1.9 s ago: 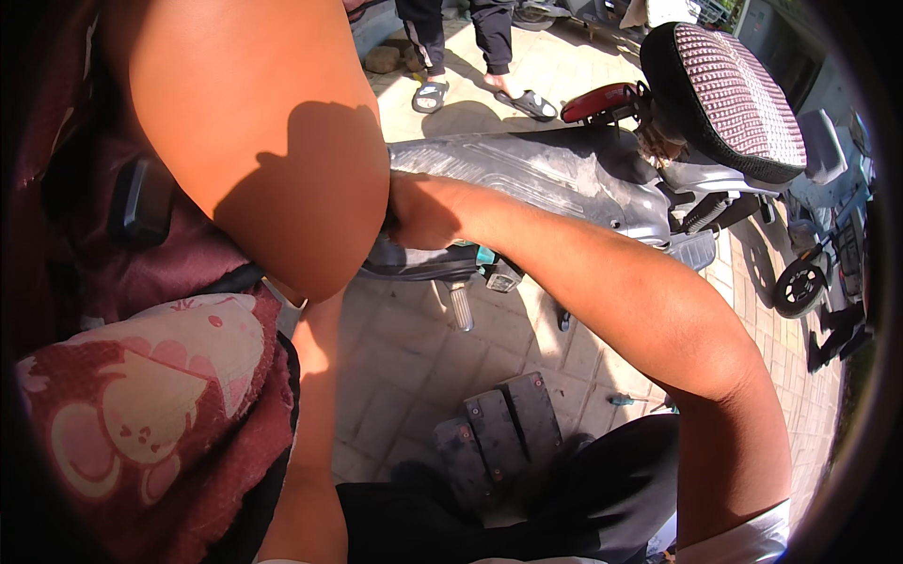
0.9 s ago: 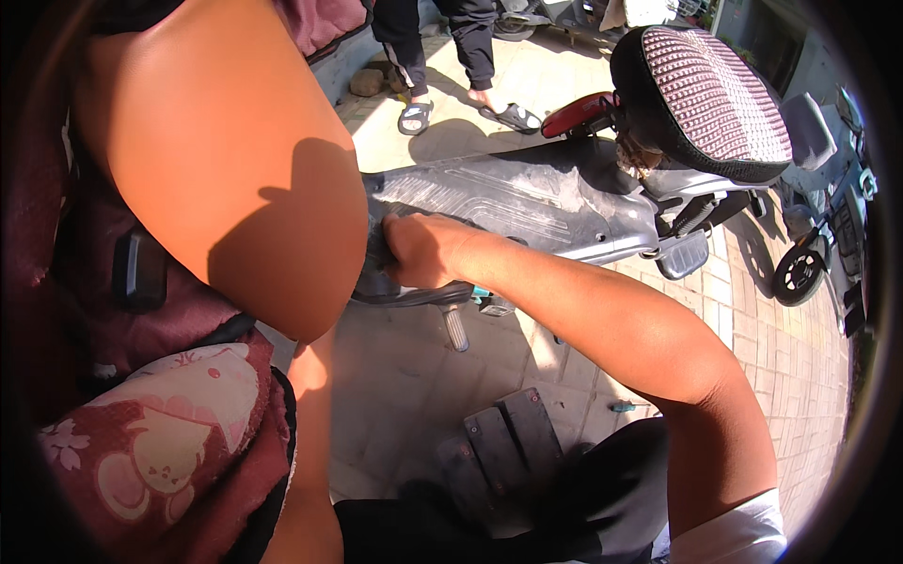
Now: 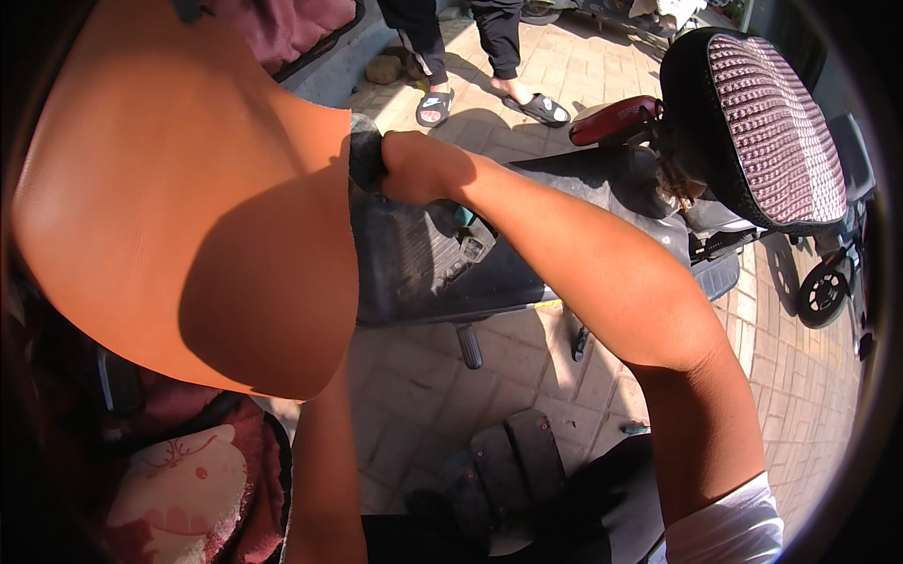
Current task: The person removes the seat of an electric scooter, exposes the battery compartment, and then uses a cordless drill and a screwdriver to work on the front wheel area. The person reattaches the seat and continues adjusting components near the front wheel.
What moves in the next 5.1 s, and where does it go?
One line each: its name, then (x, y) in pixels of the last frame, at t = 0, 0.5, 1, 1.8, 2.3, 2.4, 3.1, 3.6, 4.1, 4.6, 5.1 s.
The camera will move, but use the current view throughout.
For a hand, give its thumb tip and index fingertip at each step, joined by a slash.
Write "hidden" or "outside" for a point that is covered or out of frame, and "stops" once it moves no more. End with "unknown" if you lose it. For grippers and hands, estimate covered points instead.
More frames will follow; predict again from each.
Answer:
teal cordless drill: (464, 221) (445, 208) (443, 213) (445, 206) (444, 207) (451, 207) (664, 367) (648, 438) (654, 429) stops
left hand: (355, 261)/(313, 243) (357, 263)/(308, 240) (342, 264)/(302, 246) (355, 266)/(309, 250) (349, 268)/(308, 254) (352, 274)/(309, 255) (327, 303)/(317, 292) (385, 368)/(377, 362) (396, 328)/(385, 321) (379, 332)/(377, 330) (438, 454)/(444, 449)
right hand: (391, 183)/(398, 183) (376, 183)/(384, 185) (364, 183)/(375, 182) (370, 180)/(379, 181) (368, 177)/(381, 178) (371, 178)/(383, 179) (659, 395)/(660, 375) (650, 447)/(651, 450) (591, 452)/(594, 446) (571, 435)/(575, 430) (569, 433)/(569, 427)

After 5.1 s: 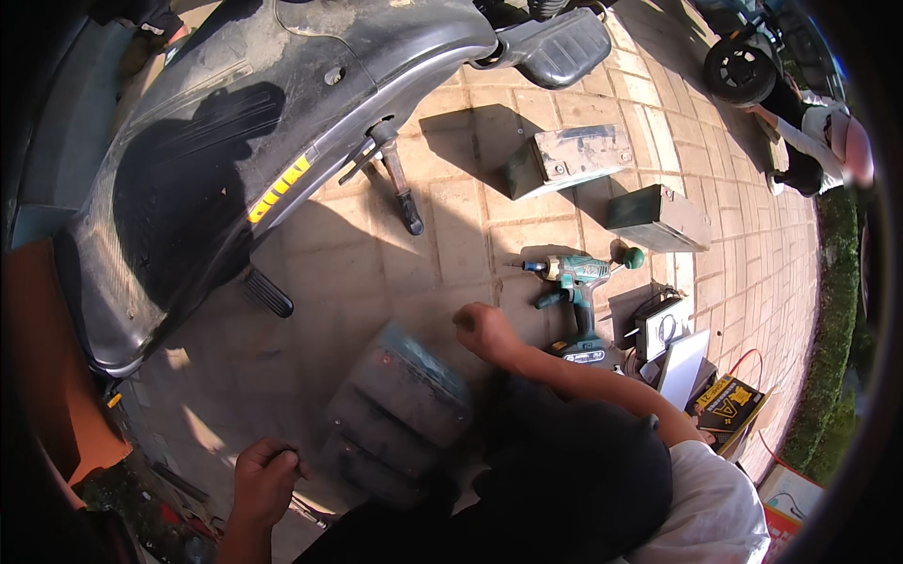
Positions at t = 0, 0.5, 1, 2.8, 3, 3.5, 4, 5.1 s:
green-handled screwdriver: (629, 258) (628, 257) (624, 283) (480, 302) (537, 304) (483, 324) (568, 383) hidden
left hand: (290, 451)/(295, 442) (317, 425)/(326, 420) (318, 434)/(329, 427) (343, 403)/(360, 411) (341, 405)/(359, 411) (322, 395)/(338, 397) outside unknown
right hand: (463, 328)/(461, 320) (627, 274)/(621, 259) (615, 287)/(617, 285) (490, 324)/(486, 318) (550, 305)/(550, 304) (495, 336)/(488, 318) (573, 420)/(585, 389) unknown

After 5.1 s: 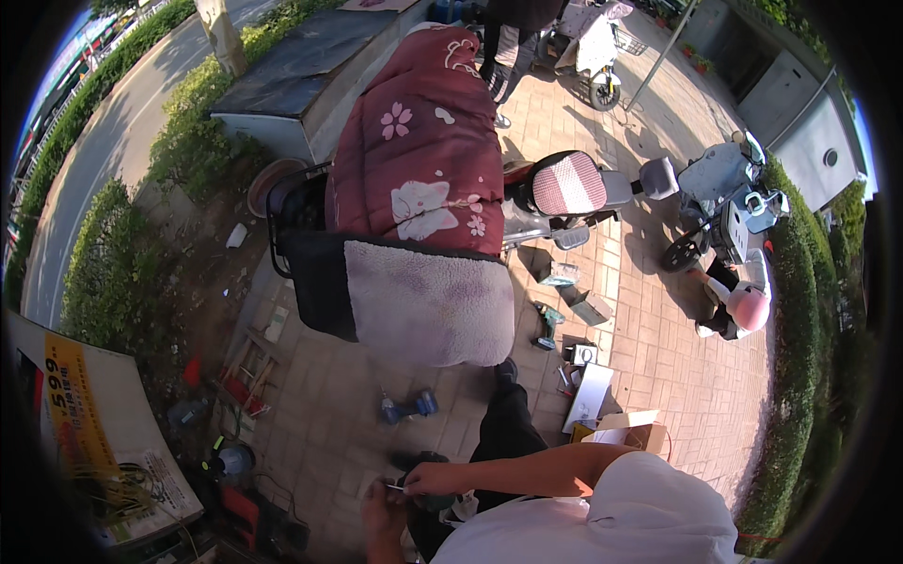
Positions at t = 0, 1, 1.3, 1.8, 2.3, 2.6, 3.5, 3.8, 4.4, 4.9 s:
green-handled screwdriver: (404, 489) (234, 419) (219, 383) (236, 355) (237, 320) (232, 318) (295, 354) (327, 341) (373, 322) (345, 305)
left hand: (376, 483)/(384, 481) (200, 398)/(208, 402) (211, 368)/(212, 377) (221, 321)/(216, 329) (238, 291)/(246, 301) (234, 289)/(241, 298) (294, 329)/(298, 336) (325, 318)/(326, 327) (337, 285)/(337, 289) (336, 280)/(339, 283)
right hand: (405, 493)/(409, 500) (232, 426)/(239, 426) (214, 393)/(217, 391) (229, 348)/(230, 358) (231, 317)/(231, 330) (227, 313)/(227, 325) (293, 338)/(294, 344) (325, 322)/(328, 327) (372, 320)/(377, 318) (345, 298)/(346, 303)

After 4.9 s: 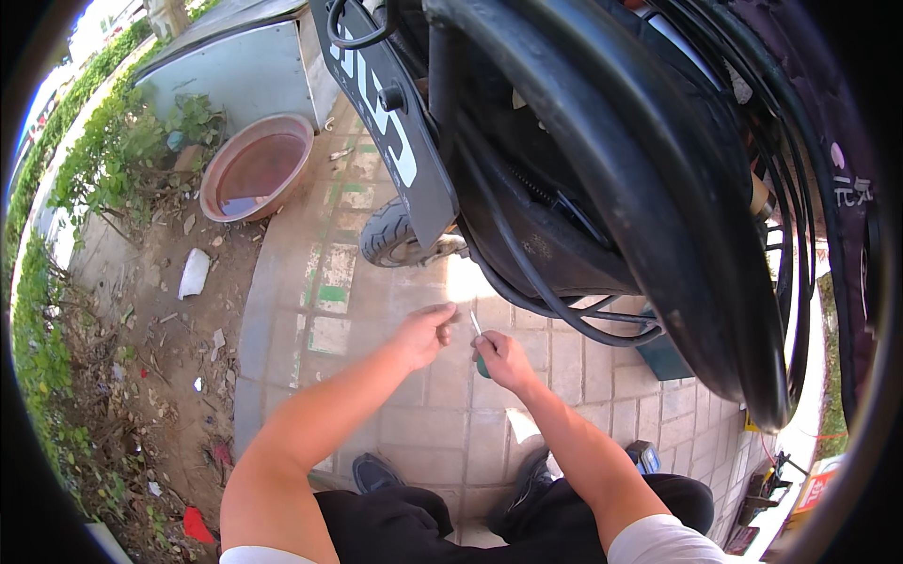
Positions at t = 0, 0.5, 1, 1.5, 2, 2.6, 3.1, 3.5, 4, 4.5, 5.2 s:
green-handled screwdriver: (481, 352) (468, 348) (468, 350) hidden hidden hidden hidden hidden hidden hidden (625, 224)
left hand: (451, 305)/(455, 310) (443, 296)/(452, 300) (457, 298)/(465, 308) (454, 376)/(452, 385) (466, 360)/(456, 363) (471, 361)/(464, 365) (471, 363)/(464, 366) (470, 365)/(460, 368) (470, 366)/(460, 368) (468, 368)/(459, 371) (447, 317)/(439, 323)

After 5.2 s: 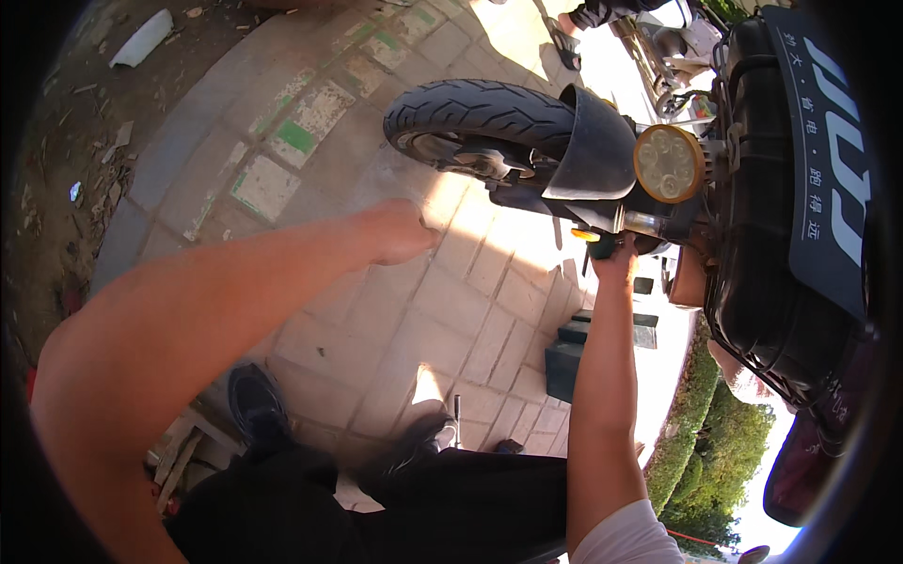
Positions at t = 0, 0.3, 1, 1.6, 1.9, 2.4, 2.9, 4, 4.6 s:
green-handled screwdriver: (602, 247) (607, 255) (609, 266) (624, 268) (637, 265) (618, 250) (624, 257) (611, 250) (613, 260)
left hand: (437, 243)/(412, 242) (293, 251)/(293, 259) (289, 279)/(294, 289) (205, 205)/(203, 187) (200, 208)/(200, 189) (207, 206)/(206, 187) (208, 208)/(206, 190) unknown
right hand: (630, 233)/(617, 224) (631, 227)/(620, 213) (633, 241)/(624, 232) (634, 249)/(630, 240) (648, 243)/(641, 232) (643, 224)/(633, 214) (635, 233)/(628, 222) (630, 225)/(618, 212) (640, 232)/(630, 222)

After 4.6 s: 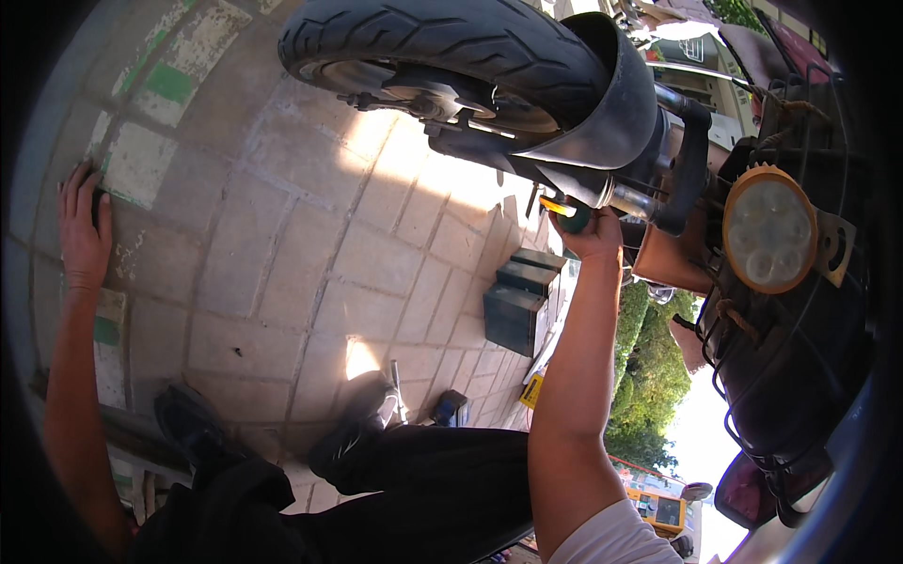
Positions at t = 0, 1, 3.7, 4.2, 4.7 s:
green-handled screwdriver: (574, 219) (567, 209) hidden (572, 237) (570, 236)
right hand: (610, 193)/(600, 180) (599, 185)/(586, 165) unknown

